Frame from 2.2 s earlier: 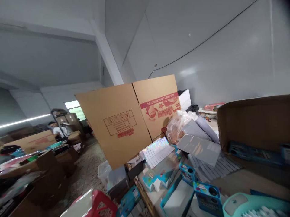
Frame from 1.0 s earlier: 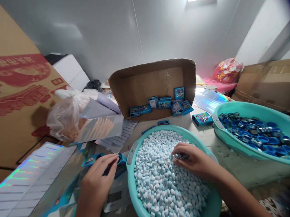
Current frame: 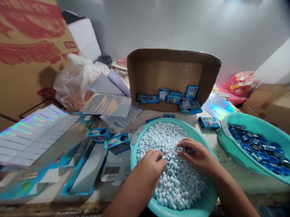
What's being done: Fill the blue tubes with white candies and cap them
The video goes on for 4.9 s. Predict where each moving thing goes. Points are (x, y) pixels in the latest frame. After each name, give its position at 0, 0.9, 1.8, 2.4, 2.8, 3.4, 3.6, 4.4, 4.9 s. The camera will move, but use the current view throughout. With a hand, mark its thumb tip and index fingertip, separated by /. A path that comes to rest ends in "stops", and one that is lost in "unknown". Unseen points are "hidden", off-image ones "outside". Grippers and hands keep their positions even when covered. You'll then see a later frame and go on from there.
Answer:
left hand: (161, 168)/(168, 167) (123, 138)/(123, 133) (174, 175)/(175, 164) (169, 172)/(171, 172) (150, 158)/(156, 156) (123, 137)/(125, 132) (121, 139)/(123, 132) (83, 143)/(89, 135) (133, 136)/(128, 132)

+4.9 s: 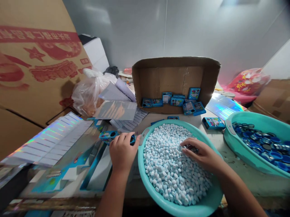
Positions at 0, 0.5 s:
blue candy box with round opening: (127, 140) (106, 141)
left hand: (139, 137)/(135, 133) (108, 138)/(109, 136)

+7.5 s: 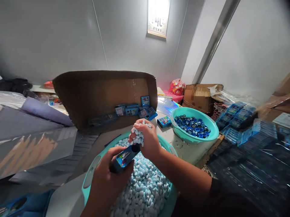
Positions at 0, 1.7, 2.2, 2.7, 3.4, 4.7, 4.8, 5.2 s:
blue candy box with round opening: (124, 158) hidden hidden (123, 157) (114, 161) (120, 165) (119, 166) (115, 168)
handful of white candies: (138, 134) (138, 140) hidden hidden hidden (127, 141) (125, 145) (124, 145)
right hand: (135, 126)/(136, 127) (134, 121)/(133, 139) unknown

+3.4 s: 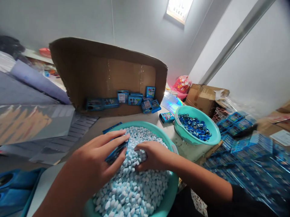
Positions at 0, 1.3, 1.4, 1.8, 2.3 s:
blue candy box with round opening: (116, 153) (123, 157) (121, 159) (117, 160) (118, 155)
handful of white candies: hidden (134, 134) (133, 137) (132, 138) (128, 141)
left hand: (124, 152)/(129, 139) (133, 155)/(133, 144) (133, 154)/(133, 145) (126, 158)/(129, 140) (125, 153)/(120, 147)
right hand: (135, 173)/(133, 153) (128, 124)/(132, 126) (128, 126)/(131, 127) (125, 130)/(129, 131) (129, 134)/(129, 137)

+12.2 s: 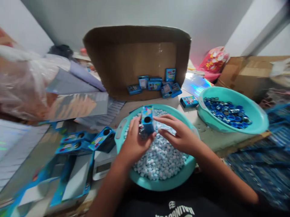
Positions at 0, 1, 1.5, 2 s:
blue candy box with round opening: (103, 140) (103, 140) (122, 145) (156, 152)
left hand: (154, 133)/(146, 117) (149, 135)/(140, 121) unknown
right hand: (160, 132)/(152, 120) (159, 159)/(153, 137) (160, 142)/(158, 139) (167, 136)/(165, 133)

